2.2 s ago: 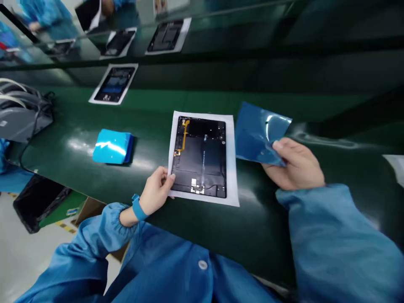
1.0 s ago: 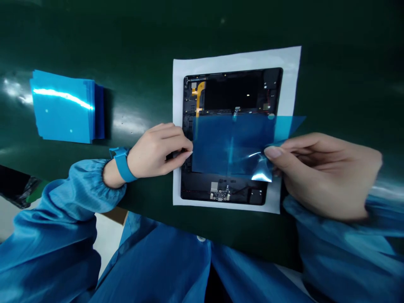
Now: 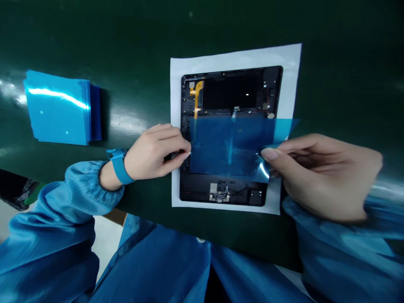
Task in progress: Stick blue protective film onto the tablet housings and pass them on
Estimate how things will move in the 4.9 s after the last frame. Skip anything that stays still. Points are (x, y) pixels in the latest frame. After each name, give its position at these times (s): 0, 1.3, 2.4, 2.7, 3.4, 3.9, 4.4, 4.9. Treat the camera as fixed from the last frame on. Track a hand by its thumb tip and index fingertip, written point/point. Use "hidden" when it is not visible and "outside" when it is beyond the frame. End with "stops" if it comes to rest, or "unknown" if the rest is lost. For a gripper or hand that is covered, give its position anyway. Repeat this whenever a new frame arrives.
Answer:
left hand: (189, 152)/(188, 153) (187, 152)/(187, 154) (183, 149)/(190, 148) (183, 149)/(193, 145) (179, 144)/(187, 137) (178, 144)/(192, 140) (177, 148)/(189, 142) (183, 147)/(193, 140)
right hand: (257, 152)/(266, 150) (257, 150)/(262, 150) (258, 148)/(263, 149) (257, 148)/(263, 149) (255, 147)/(262, 150) (257, 146)/(262, 148) (256, 146)/(262, 148) (254, 147)/(263, 132)

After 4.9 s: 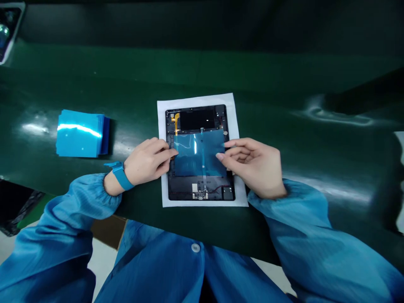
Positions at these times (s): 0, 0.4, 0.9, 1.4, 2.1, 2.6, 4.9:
black tablet housing on white sheet: (199, 153) (199, 153) (199, 153) (199, 153) (199, 153) (199, 153) (181, 46)
blue protective film: (200, 153) (206, 153) (198, 153) (198, 153) (198, 153) (198, 153) (182, 47)
left hand: (170, 157)/(177, 153) (199, 153)/(217, 153) (167, 137)/(177, 123) (169, 139)/(180, 125) (169, 138)/(181, 124) (169, 139)/(182, 125) (119, 135)/(106, 133)
right hand: (216, 155)/(222, 146) (236, 140)/(240, 136) (190, 175)/(181, 157) (182, 191)/(177, 170) (189, 190)/(185, 169) (218, 166)/(209, 146) (217, 55)/(222, 60)

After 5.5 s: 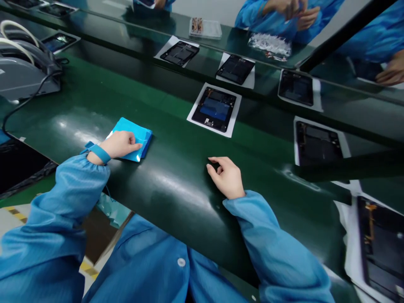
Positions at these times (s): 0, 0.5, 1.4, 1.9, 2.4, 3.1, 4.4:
black tablet housing on white sheet: (319, 147) (319, 147) (319, 147) (319, 147) (319, 147) (319, 147) (275, 118)
blue protective film: hidden hidden (193, 169) (205, 128) (190, 149) (196, 184) (290, 169)
pale translucent film backing: hidden hidden (202, 168) (95, 249) hidden hidden hidden
left hand: (143, 147)/(131, 148) (141, 147)/(134, 149) (191, 167)/(181, 169) (187, 126)/(169, 125) (175, 152)/(163, 154) (202, 206)/(208, 203) (259, 117)/(249, 113)
right hand: (209, 165)/(208, 160) (207, 166)/(205, 160) (205, 177)/(203, 176) (107, 245)/(108, 234) unknown

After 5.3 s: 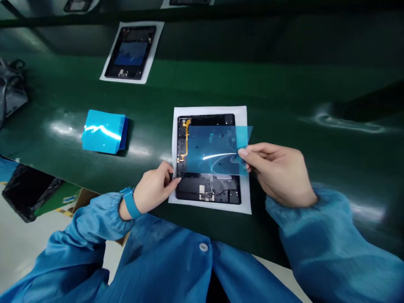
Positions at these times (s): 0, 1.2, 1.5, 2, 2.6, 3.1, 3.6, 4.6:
blue protective film: (217, 150) (215, 157) (215, 157) (214, 157) (211, 156) (211, 155) (210, 155) (211, 158)
left hand: (177, 179)/(172, 175) (184, 165)/(183, 165) (183, 165)/(184, 165) (184, 164)/(183, 165) (183, 164)/(183, 166) (183, 164)/(183, 165) (183, 164)/(186, 159) (190, 158)/(205, 156)
right hand: (237, 152)/(240, 153) (233, 162)/(238, 160) (232, 161)/(237, 159) (233, 162)/(236, 160) (231, 161)/(234, 160) (230, 159)/(233, 159) (234, 157)/(236, 154) (255, 146)/(254, 151)

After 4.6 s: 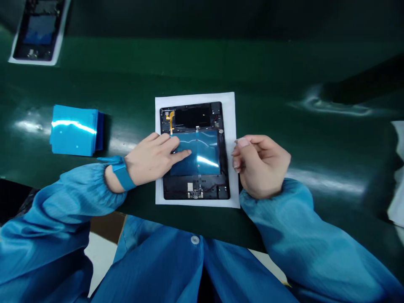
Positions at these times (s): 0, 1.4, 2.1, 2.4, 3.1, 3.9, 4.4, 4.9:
black tablet housing on white sheet: (194, 151) (194, 151) (194, 151) (194, 151) (195, 149) (191, 149) (191, 149) (177, 145)
blue protective film: (196, 153) (194, 153) (194, 153) (194, 153) (196, 151) (190, 152) (188, 152) (175, 147)
left hand: (174, 155)/(190, 151) (157, 129)/(171, 121) (157, 128)/(170, 120) (157, 129)/(172, 119) (187, 110)/(189, 93) (191, 96)/(189, 102) (194, 90)/(191, 97) (191, 92)/(189, 98)
right hand: (238, 139)/(238, 143) (179, 189)/(177, 166) (202, 171)/(204, 143) (305, 150)/(245, 141) (280, 137)/(253, 134) (246, 146)/(250, 125) (238, 163)/(240, 152) (234, 163)/(234, 153)

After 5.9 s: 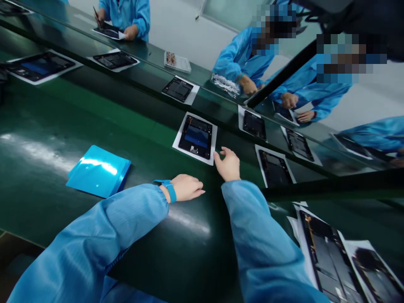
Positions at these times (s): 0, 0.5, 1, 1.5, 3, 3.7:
black tablet housing on white sheet: (275, 170) (275, 170) hidden hidden (197, 223) (197, 223)
blue protective film: hidden hidden hidden hidden (107, 168) (201, 200)
left hand: (203, 191)/(195, 191) (202, 191)/(196, 191) (206, 192)/(197, 193) (219, 165)/(216, 173) (122, 178)/(106, 176) (192, 205)/(183, 207)
right hand: (215, 152)/(219, 149) (243, 167)/(242, 167) unknown

